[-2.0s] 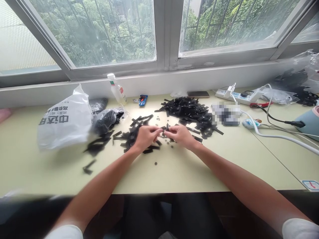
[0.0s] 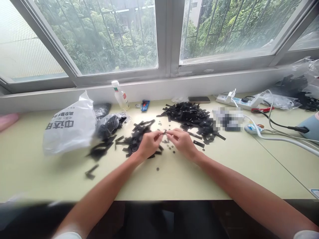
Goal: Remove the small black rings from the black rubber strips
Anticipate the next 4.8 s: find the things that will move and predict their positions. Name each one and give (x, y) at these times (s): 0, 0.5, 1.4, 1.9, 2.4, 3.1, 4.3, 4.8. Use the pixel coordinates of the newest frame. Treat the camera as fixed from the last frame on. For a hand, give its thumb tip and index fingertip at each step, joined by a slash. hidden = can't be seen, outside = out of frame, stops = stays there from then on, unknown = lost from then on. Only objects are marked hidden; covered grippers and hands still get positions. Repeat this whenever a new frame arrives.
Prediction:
left hand: (164, 136)/(165, 136) (166, 140)/(168, 142) (159, 133)/(161, 134) (158, 132)/(162, 131) (153, 128)/(152, 129) (164, 135)/(164, 139) (150, 129)/(148, 126) (166, 136)/(165, 124)
right hand: (168, 134)/(166, 134) (168, 139)/(165, 140) (185, 123)/(186, 122) (193, 121)/(191, 122) (189, 117)/(187, 117) (170, 132)/(168, 132) (193, 122)/(193, 119) (177, 128)/(173, 127)

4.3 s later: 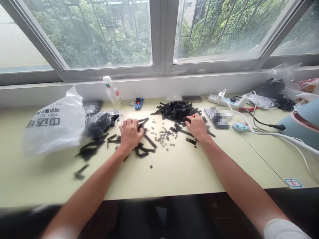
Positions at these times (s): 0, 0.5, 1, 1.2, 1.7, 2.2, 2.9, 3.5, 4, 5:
black rubber strip: hidden (164, 124) (158, 130) (156, 130) (160, 133) hidden hidden hidden hidden hidden
left hand: (143, 127)/(141, 125) (159, 134)/(159, 122) (158, 133)/(157, 135) (158, 135)/(159, 135) (158, 135)/(160, 135) (156, 131)/(156, 136) (157, 129)/(157, 135) (160, 135)/(158, 138) (162, 138)/(159, 143) (156, 132)/(157, 132)
right hand: (186, 121)/(185, 118) (170, 126)/(166, 125) (162, 133)/(159, 130) (162, 134)/(157, 133) (163, 130)/(160, 135) (160, 134)/(158, 126) (160, 133)/(158, 136) (160, 137)/(161, 141) (161, 137)/(164, 142) (163, 133)/(160, 132)

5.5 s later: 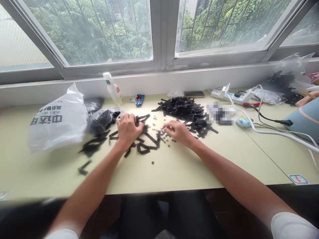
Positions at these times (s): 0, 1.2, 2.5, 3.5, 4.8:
black rubber strip: hidden hidden (156, 126) (160, 130) (160, 132)
left hand: (142, 123)/(139, 125) (160, 130)/(159, 133) (156, 129)/(158, 127) (159, 132)/(156, 136) (163, 138)/(164, 129)
right hand: (164, 130)/(162, 129) (164, 131)/(165, 133) (165, 129)/(163, 130) (165, 130)/(165, 133) (163, 130)/(164, 138)

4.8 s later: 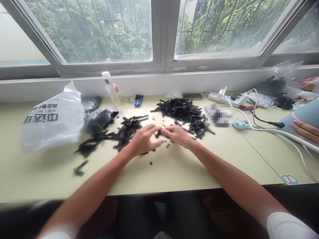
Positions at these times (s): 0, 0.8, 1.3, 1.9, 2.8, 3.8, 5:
left hand: (161, 138)/(163, 129) (157, 130)/(157, 135) (159, 133)/(161, 137) (157, 130)/(157, 136) (155, 125)/(155, 123) (157, 134)/(156, 140) (158, 133)/(157, 135)
right hand: (162, 130)/(163, 138) (163, 127)/(164, 129) (162, 130)/(164, 138) (163, 129)/(167, 137) (174, 120)/(172, 121) (161, 133)/(158, 133) (162, 130)/(161, 131)

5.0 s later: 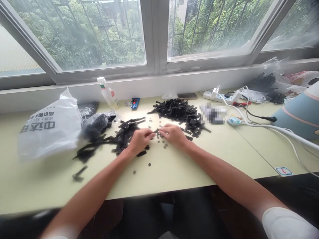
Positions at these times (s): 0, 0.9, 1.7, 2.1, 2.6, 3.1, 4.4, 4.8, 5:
left hand: (156, 134)/(154, 137) (154, 134)/(155, 136) (150, 130)/(151, 123) (157, 136)/(158, 134) (153, 132)/(153, 134) (156, 136)/(158, 138) (159, 135)/(159, 126) (157, 132)/(157, 131) (154, 129)/(156, 131)
right hand: (160, 132)/(158, 132) (157, 136)/(156, 137) (177, 127)/(177, 129) (159, 134)/(156, 136) (159, 132)/(158, 133) (159, 133)/(159, 139) (162, 128)/(160, 127) (159, 130)/(159, 129) (159, 131)/(159, 130)

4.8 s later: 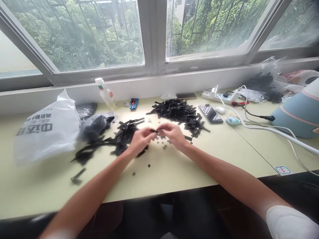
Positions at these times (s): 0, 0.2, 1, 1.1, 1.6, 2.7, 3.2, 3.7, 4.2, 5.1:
black rubber strip: hidden hidden hidden hidden hidden hidden hidden (142, 130) (142, 143) (166, 125)
left hand: (156, 132)/(156, 132) (153, 130)/(155, 132) (155, 133)/(154, 138) (154, 132)/(153, 136) (155, 137)/(157, 138) (154, 138)/(156, 140) (155, 136)/(156, 136) (143, 134)/(140, 134) (142, 144)/(141, 144) (153, 139)/(156, 135)
right hand: (158, 131)/(158, 129) (158, 132)/(158, 131) (161, 127)/(165, 127) (161, 128)/(164, 129) (159, 135)/(158, 140) (161, 135)/(165, 143) (157, 135)/(156, 135) (153, 164)/(151, 163) (153, 143)/(152, 145) (166, 121)/(167, 121)

